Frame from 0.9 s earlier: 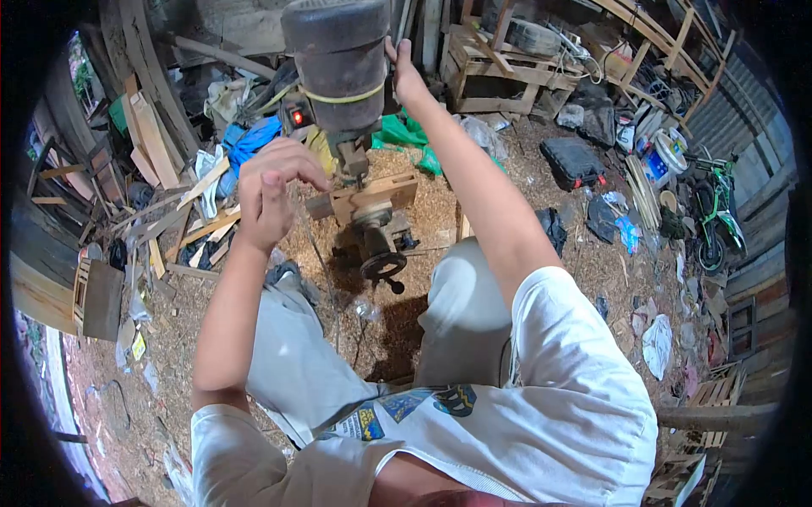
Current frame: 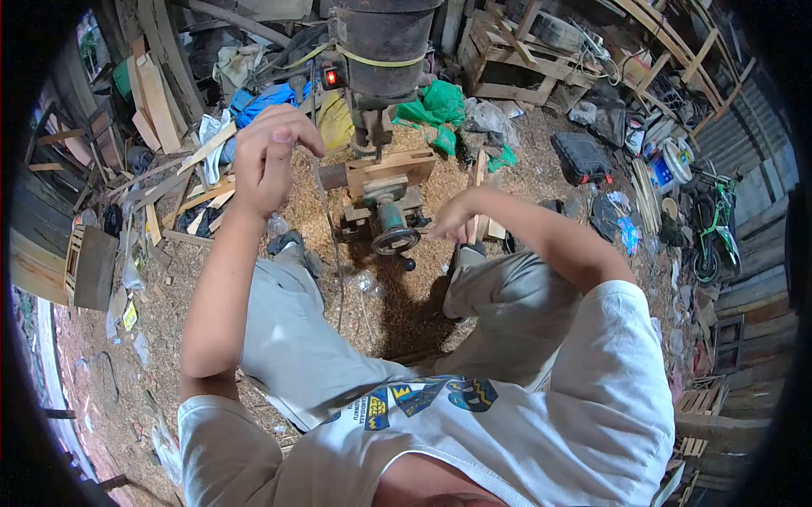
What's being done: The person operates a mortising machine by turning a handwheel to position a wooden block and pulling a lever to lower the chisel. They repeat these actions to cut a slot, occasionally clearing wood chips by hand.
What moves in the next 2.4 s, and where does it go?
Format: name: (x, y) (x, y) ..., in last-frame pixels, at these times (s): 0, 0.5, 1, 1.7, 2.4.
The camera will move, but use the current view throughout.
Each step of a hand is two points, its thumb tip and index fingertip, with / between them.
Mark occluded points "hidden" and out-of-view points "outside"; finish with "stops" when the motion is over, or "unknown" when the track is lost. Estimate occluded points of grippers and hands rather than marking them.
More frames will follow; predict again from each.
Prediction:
left hand: (287, 122)/(310, 151) (272, 139)/(294, 168) (271, 148)/(292, 176) (209, 144)/(247, 175) (239, 145)/(257, 176)
right hand: (427, 237)/(445, 241) (408, 276)/(401, 268) (412, 273)/(405, 270) (391, 275)/(388, 272) (389, 274)/(382, 272)

